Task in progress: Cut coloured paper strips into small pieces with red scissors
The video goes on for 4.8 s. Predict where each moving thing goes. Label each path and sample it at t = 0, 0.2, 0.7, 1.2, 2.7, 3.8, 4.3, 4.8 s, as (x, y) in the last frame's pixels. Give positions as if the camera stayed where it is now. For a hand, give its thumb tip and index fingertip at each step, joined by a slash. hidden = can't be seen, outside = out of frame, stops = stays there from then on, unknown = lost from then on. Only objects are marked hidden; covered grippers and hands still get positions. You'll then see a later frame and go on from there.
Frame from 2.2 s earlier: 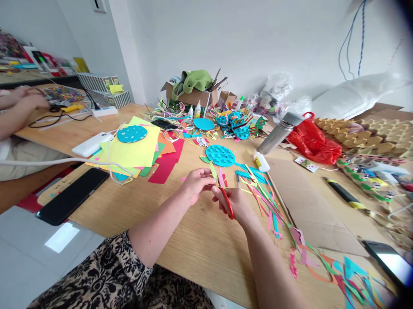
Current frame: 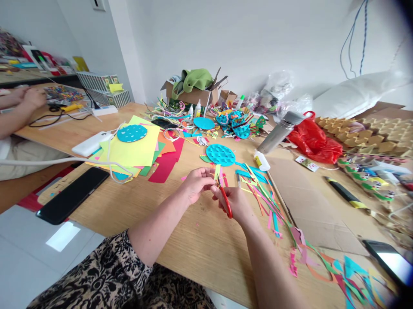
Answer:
short yellow paper strip: (217, 173) (218, 172) (218, 173) (218, 173) (223, 174) (226, 178) (226, 178) (227, 183)

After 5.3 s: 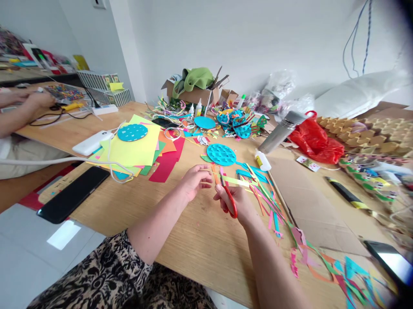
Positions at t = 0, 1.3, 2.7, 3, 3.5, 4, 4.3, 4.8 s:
short yellow paper strip: (236, 182) (237, 185) (217, 182) stops
left hand: (211, 177)/(210, 167) (220, 178)/(216, 179) (222, 179)/(216, 183) (221, 180)/(216, 183) (221, 180)/(216, 183) (218, 181)/(216, 181) stops

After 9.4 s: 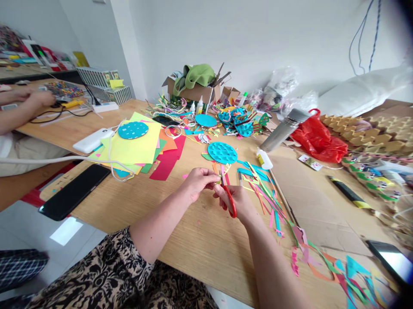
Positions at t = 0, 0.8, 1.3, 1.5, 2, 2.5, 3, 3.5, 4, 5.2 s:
short yellow paper strip: (218, 182) (218, 182) (218, 182) (218, 182) (218, 182) (217, 183) (217, 182) (216, 182) (189, 181) hidden
left hand: (221, 179)/(218, 179) (221, 179)/(219, 179) (222, 178)/(219, 179) (220, 178)/(218, 178) (219, 178)/(218, 178) (218, 178)/(217, 179) (218, 178)/(216, 179) (217, 177)/(216, 178) (204, 172)/(202, 174) (198, 188)/(199, 187)
right hand: (212, 189)/(216, 201) (211, 188)/(215, 200) (212, 186)/(216, 200) (212, 187)/(216, 200) (212, 187)/(216, 200) (211, 188)/(217, 203) (211, 189)/(216, 202) (211, 189)/(217, 203) (212, 189)/(216, 202) (217, 182)/(219, 198)

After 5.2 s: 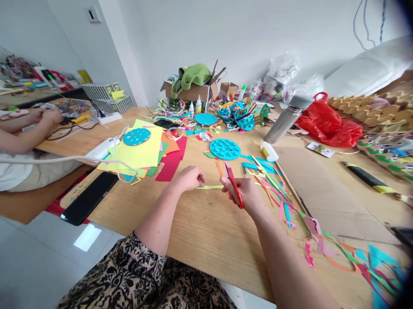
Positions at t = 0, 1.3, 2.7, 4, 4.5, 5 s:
long yellow paper strip: (210, 187) (226, 168) (204, 161) stops
left hand: (203, 186)/(203, 185) (224, 177)/(220, 177) (219, 170)/(214, 170) (222, 174)/(220, 178) stops

